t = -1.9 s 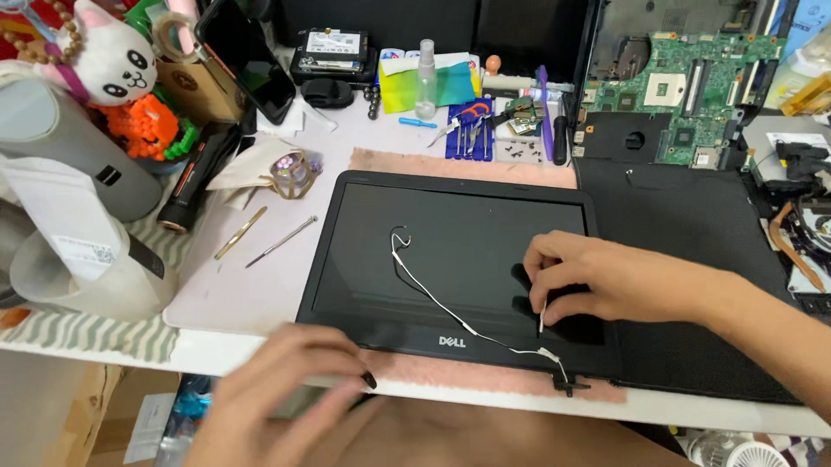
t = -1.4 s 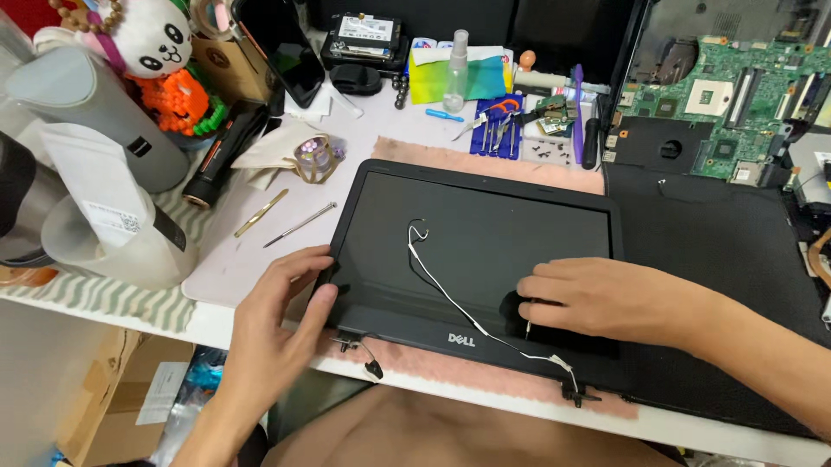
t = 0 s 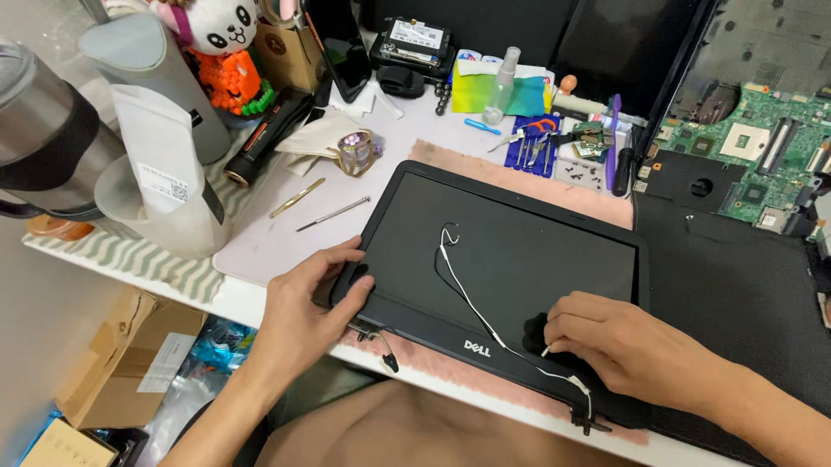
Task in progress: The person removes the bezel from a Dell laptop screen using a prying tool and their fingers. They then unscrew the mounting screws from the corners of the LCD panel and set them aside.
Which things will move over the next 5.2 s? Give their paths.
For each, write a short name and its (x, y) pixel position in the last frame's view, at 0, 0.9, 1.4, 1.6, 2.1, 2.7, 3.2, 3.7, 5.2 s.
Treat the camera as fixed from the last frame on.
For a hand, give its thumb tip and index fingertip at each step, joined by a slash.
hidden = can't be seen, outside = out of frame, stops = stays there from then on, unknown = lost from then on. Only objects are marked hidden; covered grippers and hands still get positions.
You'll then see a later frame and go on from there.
black Dell screen bezel: (500, 283) (496, 276) (494, 276) (495, 277) (496, 277) (496, 278) (496, 286) (493, 287) (486, 272)
silver metal prying tool: (549, 346) (549, 345) (550, 348) (549, 347) hidden hidden (568, 310) (487, 231) (527, 234)
white and black antenna cable: (486, 322) (486, 324) (533, 313) stops
left hand: (367, 281)/(363, 256) (433, 349)/(464, 350) (530, 388)/(528, 356) (530, 386)/(521, 357) (526, 386)/(513, 353) (515, 377)/(513, 354) (504, 377)/(523, 349) (498, 342)/(471, 323) (434, 163)/(456, 163)
right hand: (557, 340)/(553, 352) (558, 340)/(553, 346) (564, 341)/(554, 347) (565, 342)/(557, 346) (556, 338)/(556, 345) (556, 342)/(548, 354) (615, 312)/(578, 300) (486, 238)/(483, 233) (519, 231)/(528, 228)

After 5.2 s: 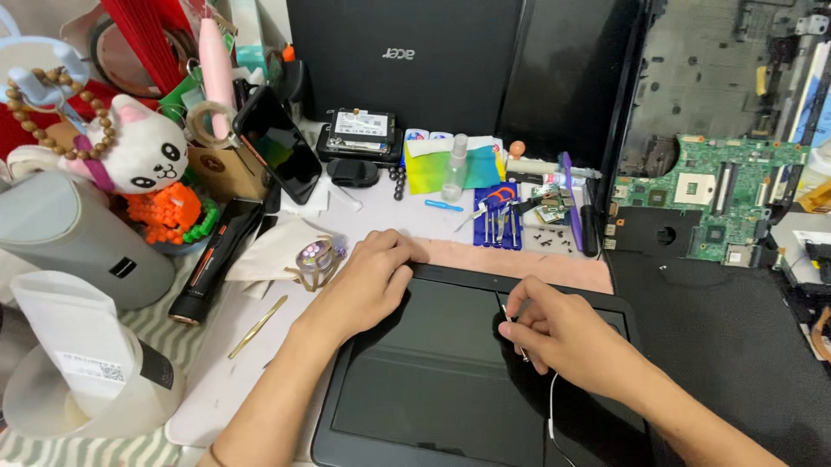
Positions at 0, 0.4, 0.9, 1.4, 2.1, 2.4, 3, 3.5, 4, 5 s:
silver metal prying tool: (513, 330) (484, 321) (432, 293) (393, 283) (382, 282) (382, 289) (387, 281) (380, 296) (371, 316) (402, 289)
left hand: (402, 269)/(424, 261) (411, 288)/(426, 263) (412, 291)/(421, 266) (358, 241)/(391, 226) (346, 258)/(374, 239) (348, 255)/(375, 237) (346, 256)/(375, 236) (352, 263)/(373, 235) (359, 289)/(384, 239) (357, 289)/(384, 246)
right hand: (504, 328)/(513, 323) (474, 319)/(489, 309) (440, 303)/(444, 294) (407, 296)/(409, 286) (391, 284)/(390, 286) (390, 287)/(390, 288) (396, 282)/(396, 281) (388, 295)/(388, 296) (383, 312)/(381, 315) (414, 302)/(399, 283)

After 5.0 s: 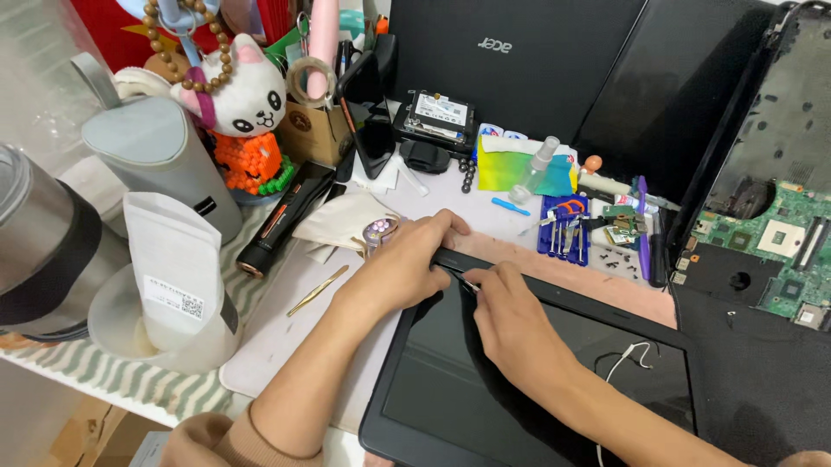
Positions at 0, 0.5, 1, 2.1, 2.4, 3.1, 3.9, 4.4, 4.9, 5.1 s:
black Dell screen bezel: (532, 376) (532, 377) (533, 378) (538, 376) (535, 376) (533, 366) (529, 367) (530, 368) (537, 371) (549, 377)
silver metal prying tool: (469, 284) (442, 266) hidden (424, 338) (406, 343) (398, 348) (384, 401) (409, 411) (456, 427) (483, 419)
left hand: (428, 275)/(461, 237) (418, 248)/(453, 215) (411, 245)/(450, 205) (447, 265)/(456, 218) (427, 274)/(462, 243) (444, 254)/(470, 244) (449, 253)/(463, 241) (452, 252)/(466, 238) (457, 250)/(470, 227) (465, 253)/(466, 217)
right hand: (480, 299)/(466, 277) (456, 274)/(443, 267) (450, 272)/(442, 265) (423, 341)/(421, 335) (425, 341)/(417, 345) (418, 350)/(414, 348) (407, 384)/(398, 399) (429, 392)/(421, 413) (461, 404)/(462, 431) (486, 396)/(477, 419)

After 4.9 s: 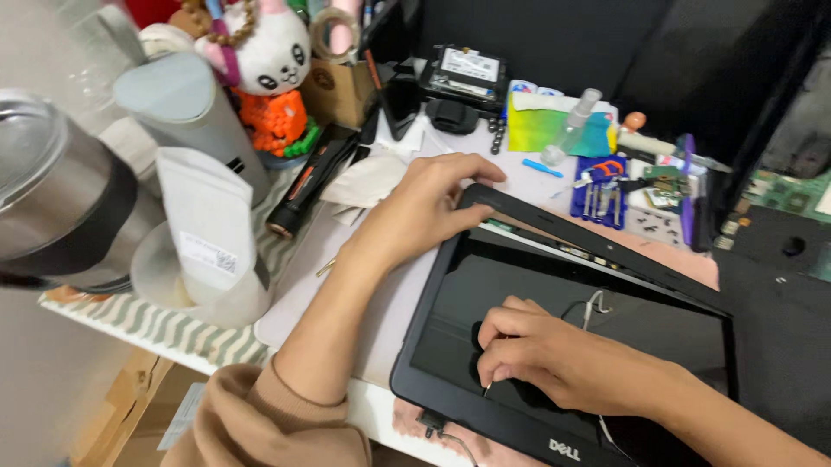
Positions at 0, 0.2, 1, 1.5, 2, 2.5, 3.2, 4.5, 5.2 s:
black Dell screen bezel: (571, 335) (583, 341) (588, 348) (588, 347) (595, 354) (602, 355) (612, 359) (611, 361) (603, 360)
silver metal prying tool: (488, 385) (507, 378) outside outside stops
left hand: (488, 210)/(502, 186) (496, 215)/(498, 177) (475, 270)/(466, 233) (480, 290)/(475, 245) (453, 317)/(439, 292) (452, 348)/(432, 307) (450, 392)/(442, 321) (471, 452)/(542, 455) outside/(550, 429)
right hand: (491, 365)/(491, 391) (516, 358)/(507, 380) (822, 360)/(824, 337) (754, 317)/(755, 320) (804, 362)/(790, 347) (783, 386)/(765, 396) (791, 434)/(775, 404) outside/(789, 439) outside/(773, 419)

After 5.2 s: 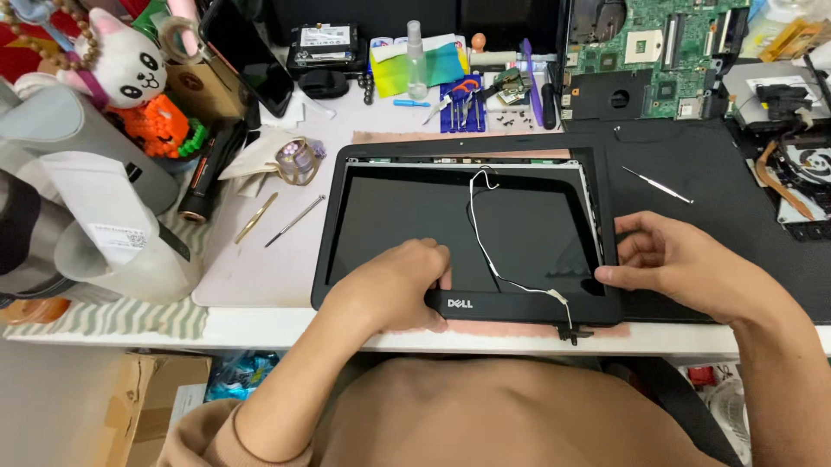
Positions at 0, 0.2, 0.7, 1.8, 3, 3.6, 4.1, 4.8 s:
black Dell screen bezel: (467, 230) (468, 233) (472, 230) (463, 238) outside outside (454, 88) outside
white and black antenna cable: (493, 269) (493, 269) (493, 269) (493, 269) (493, 269) (495, 213) (563, 214) hidden
left hand: (437, 330)/(440, 294) (436, 331)/(440, 293) (435, 329)/(446, 296) (454, 330)/(441, 291) (339, 145)/(303, 95) (324, 117)/(311, 67) (453, 226)/(466, 191) (419, 164)/(424, 135)
right hand: (604, 277)/(607, 232) (604, 278)/(607, 237) (595, 268)/(608, 227) (538, 328)/(540, 302) (630, 212)/(638, 164) (561, 259)/(526, 210) (607, 223)/(560, 212) (634, 288)/(584, 252)

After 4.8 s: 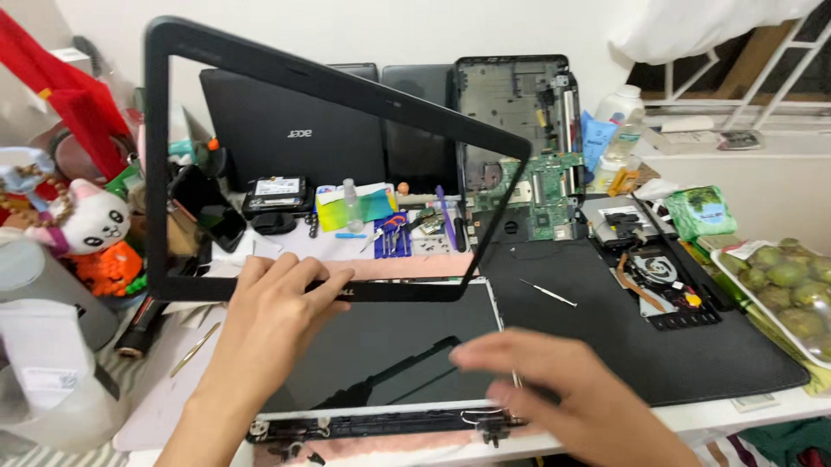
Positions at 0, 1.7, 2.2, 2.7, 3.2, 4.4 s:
black Dell screen bezel: (325, 182) (559, 125) (548, 131) (539, 147) (535, 161) (522, 162)
right hand: (492, 386)/(458, 360) (605, 160)/(603, 157) (586, 185)/(590, 182) (584, 198)/(591, 198) (577, 202)/(597, 189) (559, 300)/(568, 303)

